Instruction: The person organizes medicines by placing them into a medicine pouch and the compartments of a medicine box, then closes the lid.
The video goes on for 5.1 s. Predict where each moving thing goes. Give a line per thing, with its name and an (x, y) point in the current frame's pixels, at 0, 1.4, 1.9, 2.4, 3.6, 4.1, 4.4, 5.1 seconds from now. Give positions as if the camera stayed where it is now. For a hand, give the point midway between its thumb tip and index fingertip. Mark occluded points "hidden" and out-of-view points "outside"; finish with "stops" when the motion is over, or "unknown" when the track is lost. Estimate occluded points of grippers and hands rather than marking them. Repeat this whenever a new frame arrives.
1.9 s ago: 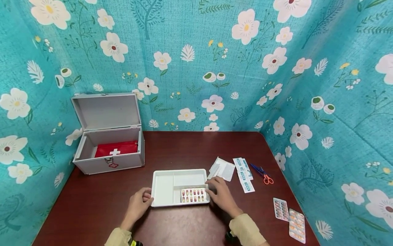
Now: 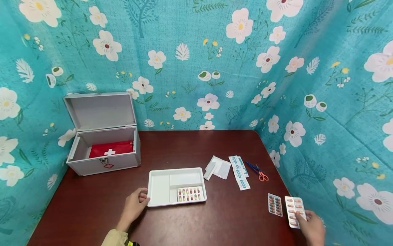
orange pill blister pack: (295, 212) (188, 190) (184, 193) (187, 192) (185, 188) stops
dark capsule blister pack: (275, 205) (275, 205) (275, 205) (275, 205) (275, 204) (274, 204) (270, 201) (240, 186)
right hand: (304, 212) (195, 186) (193, 190) (199, 188) (286, 205) (281, 206) (278, 200) (245, 183)

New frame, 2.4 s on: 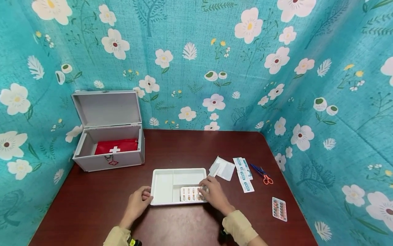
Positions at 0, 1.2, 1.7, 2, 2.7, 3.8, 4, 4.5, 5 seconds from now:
dark capsule blister pack: (279, 209) (280, 208) (279, 207) (275, 204) (244, 188) (193, 191) stops
right hand: (203, 189) (291, 210) (286, 210) (283, 203) (250, 185) (196, 189) (195, 189) (208, 177) (230, 165)

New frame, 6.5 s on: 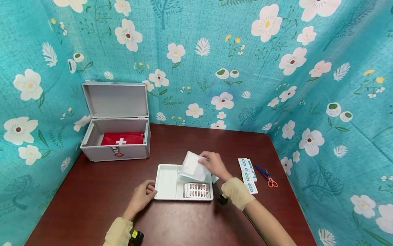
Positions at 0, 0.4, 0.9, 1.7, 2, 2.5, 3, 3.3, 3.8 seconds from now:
square white gauze packet: (194, 167) (174, 175) (169, 179) (168, 183) stops
right hand: (202, 160) (180, 168) (175, 171) (173, 189) (166, 191) (168, 185) (215, 161) (220, 166) (223, 175)

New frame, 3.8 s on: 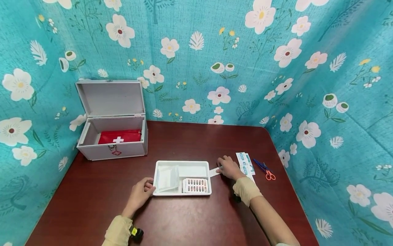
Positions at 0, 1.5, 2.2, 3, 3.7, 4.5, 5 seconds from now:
narrow white packet: (216, 172) (176, 169) (168, 169) (166, 173) (169, 178) stops
right hand: (222, 170) (180, 164) (168, 177) (165, 180) (188, 167) (251, 174) (254, 175)

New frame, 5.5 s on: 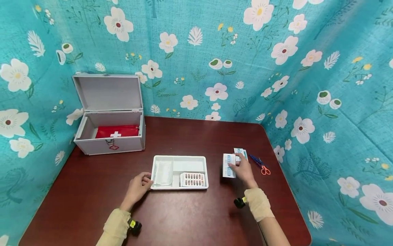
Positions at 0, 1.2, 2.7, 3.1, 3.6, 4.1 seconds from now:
white and blue adhesive bandage strip: (229, 165) (162, 173) stops
white and blue adhesive bandage strip: (239, 153) (239, 153) (240, 157) (240, 158) (238, 157) (221, 153)
right hand: (235, 160) (165, 168) (242, 152) (245, 157) (243, 155) (227, 150)

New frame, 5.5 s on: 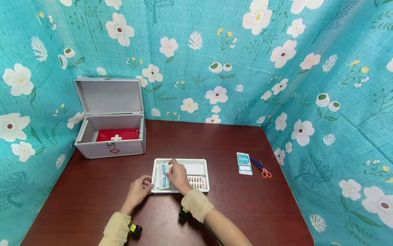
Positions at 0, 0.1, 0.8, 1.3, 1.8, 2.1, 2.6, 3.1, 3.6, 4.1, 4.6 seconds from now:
teal and white sachet: (244, 163) (244, 163) (244, 163) (242, 160) (243, 162) (244, 163) (241, 159) (229, 155) (200, 158) (176, 170) (170, 169)
white compartment tray: (180, 176) (180, 176) (180, 176) (180, 176) (180, 176) (180, 176) (180, 176) (180, 176) (186, 174) stops
left hand: (155, 183) (155, 183) (156, 183) (155, 183) (155, 183) (156, 183) (156, 183) (158, 182) (162, 181) stops
right hand: (170, 169) (170, 170) (193, 159) (242, 157) (250, 164) (249, 164) (247, 160) (233, 155) (205, 158) (184, 163) (174, 171)

